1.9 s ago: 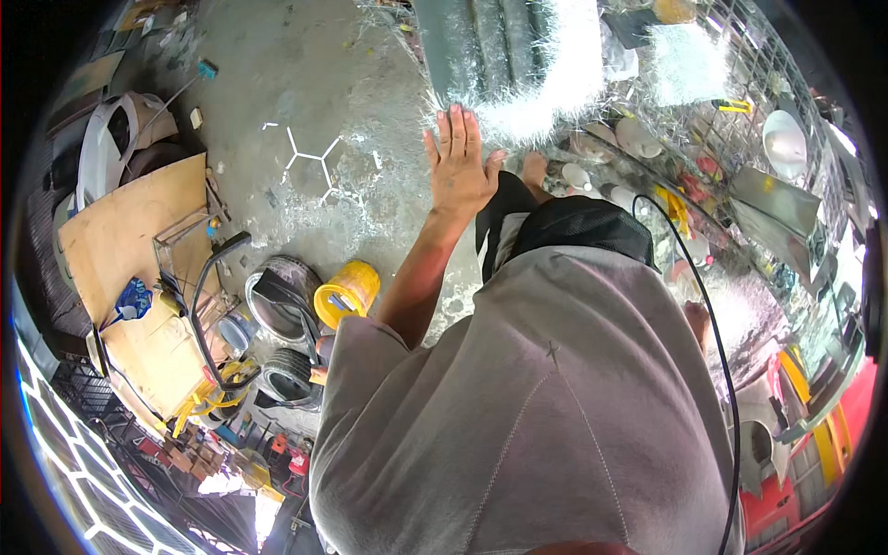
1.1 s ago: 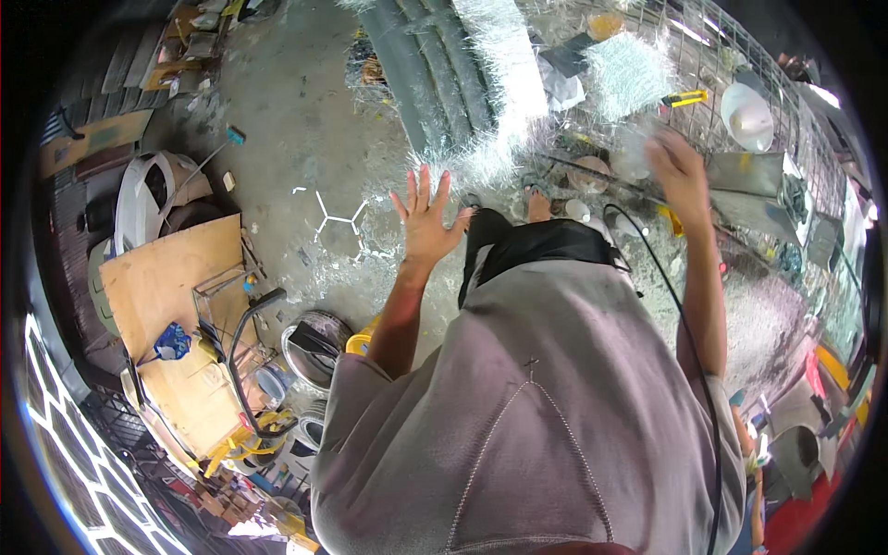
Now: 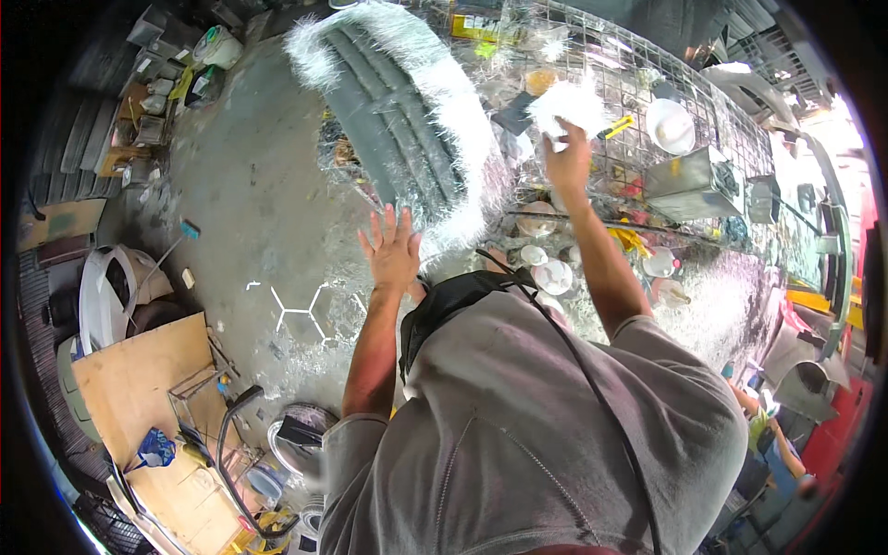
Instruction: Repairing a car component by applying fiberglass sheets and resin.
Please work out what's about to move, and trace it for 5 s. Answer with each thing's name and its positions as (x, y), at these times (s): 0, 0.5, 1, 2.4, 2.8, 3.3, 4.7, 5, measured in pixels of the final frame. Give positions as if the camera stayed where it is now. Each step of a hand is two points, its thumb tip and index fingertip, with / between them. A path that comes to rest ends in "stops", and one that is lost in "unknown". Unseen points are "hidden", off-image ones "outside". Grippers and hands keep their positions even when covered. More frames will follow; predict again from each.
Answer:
white fiberglass mat sheet: (566, 111) (599, 108) (636, 116) (305, 395) (315, 406) (242, 343) (217, 233) (210, 216)
torn fiberglass strip: hidden hidden hidden (487, 66) (458, 137) (353, 104) (326, 80) (339, 77)
left hand: (414, 237)/(401, 210) (382, 171)/(366, 152) (609, 104)/(612, 97) (295, 422)/(306, 420) (297, 426)/(311, 427) (215, 360)/(231, 362) (195, 225)/(199, 232) (191, 202)/(196, 208)
right hand: (544, 139)/(557, 121) (615, 119)/(620, 119) (662, 105)/(659, 99) (514, 48)/(517, 44) (475, 114)/(489, 106) (381, 90)/(385, 84) (354, 85)/(364, 70) (364, 90)/(374, 80)

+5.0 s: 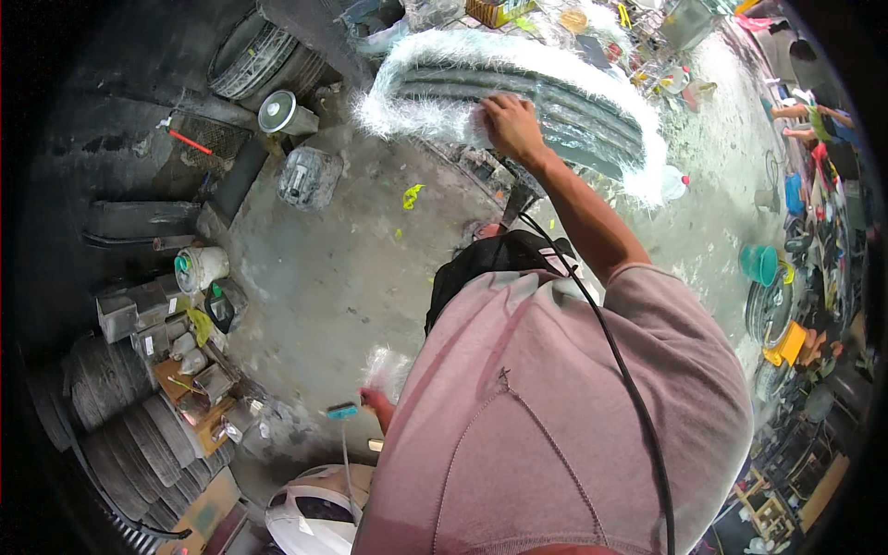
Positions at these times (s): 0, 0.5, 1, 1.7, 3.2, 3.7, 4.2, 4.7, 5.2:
white fiberglass mat sheet: (387, 372) (384, 360) (346, 327) (374, 208) (444, 141) (429, 140) (416, 198) hidden hidden
torn fiberglass strip: (455, 122) (433, 121) (438, 123) (468, 122) stops
torn fiberglass strip: hidden hidden hidden hidden (649, 104) (657, 144) (583, 150) (519, 143) (530, 144)
left hand: (356, 381)/(362, 382) (360, 372)/(360, 374) (312, 346)/(322, 344) (318, 218)/(333, 229) (423, 123)/(388, 100) (395, 123)/(413, 104) (422, 166)/(453, 153) (451, 177)/(493, 159) (460, 165)/(494, 146)
right hand: (488, 116)/(483, 103) (455, 126)/(452, 118) (463, 135)/(462, 125) (546, 82)/(572, 69) (663, 111)/(665, 103) (677, 161)/(676, 160) (607, 165)/(613, 150) (544, 147)/(550, 140) (568, 156)/(584, 149)

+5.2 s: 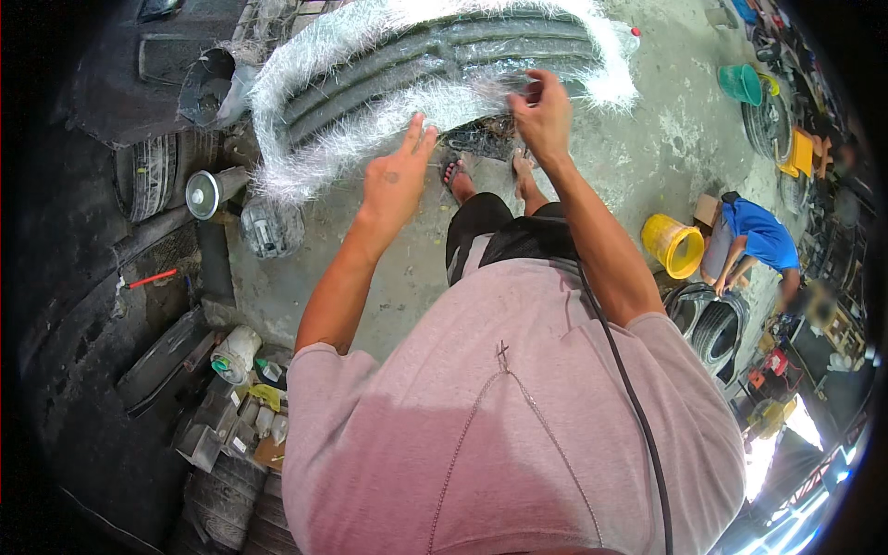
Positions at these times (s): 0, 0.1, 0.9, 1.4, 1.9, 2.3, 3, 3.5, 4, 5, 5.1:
white fiberglass mat sheet: hidden hidden (423, 140) (482, 118) (512, 114) (421, 28) hidden hidden (525, 159) (551, 90) (555, 90)
left hand: (404, 169)/(427, 128) (402, 167)/(424, 126) (393, 132)/(349, 77) (480, 125)/(468, 60) (538, 60)/(515, 71) outside/(387, 20) (499, 115)/(496, 93) (492, 123)/(501, 101) (512, 114)/(512, 87) (544, 101)/(533, 83) (555, 107)/(546, 86)
right hand: (514, 95)/(528, 77) (530, 95)/(544, 75) (494, 112)/(485, 76) (507, 129)/(506, 122) (541, 59)/(539, 67) (625, 107)/(618, 112) (524, 86)/(536, 84) (541, 87)/(557, 80) (558, 160)/(551, 135) (574, 83)/(580, 64) (579, 84)/(585, 65)

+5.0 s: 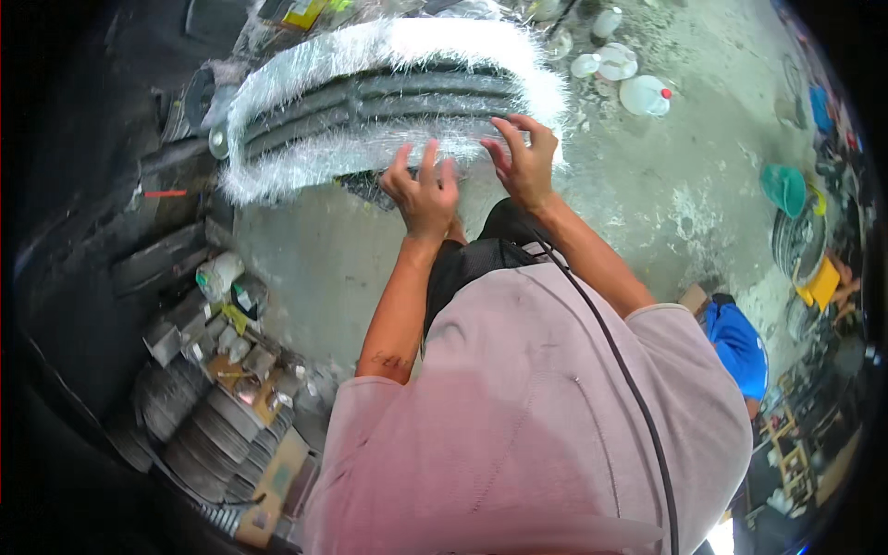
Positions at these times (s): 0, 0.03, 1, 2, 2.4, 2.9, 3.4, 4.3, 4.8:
thin fiberglass mat piece: hidden hidden hidden outside outside outside (423, 70) (460, 147) hidden
left hand: (444, 159)/(430, 141) (454, 166)/(442, 146) (493, 371)/(491, 372) (508, 313)/(508, 313) (512, 320)/(514, 319) outside (372, 101)/(369, 97) (471, 321)/(479, 321) (428, 126)/(413, 123)
right hand: (488, 143)/(493, 125) (490, 146)/(495, 128) (692, 195)/(694, 188) outside outside outside (449, 23)/(451, 26) (470, 148)/(458, 128) (692, 223)/(694, 214)

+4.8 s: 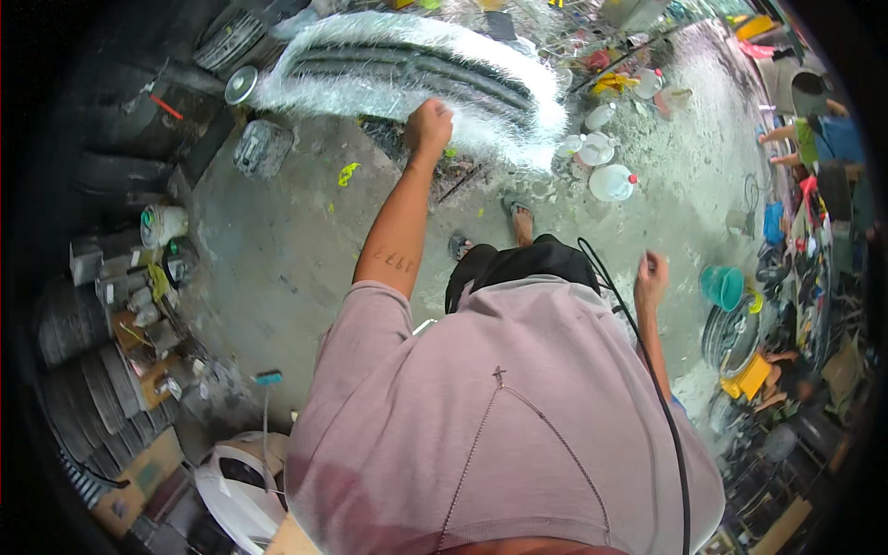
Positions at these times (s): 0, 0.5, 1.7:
left hand: (453, 112)/(441, 107) (443, 139)/(428, 115) (303, 95)/(288, 92)
right hand: (644, 259)/(646, 253) (612, 342)/(612, 340) (635, 241)/(634, 237)

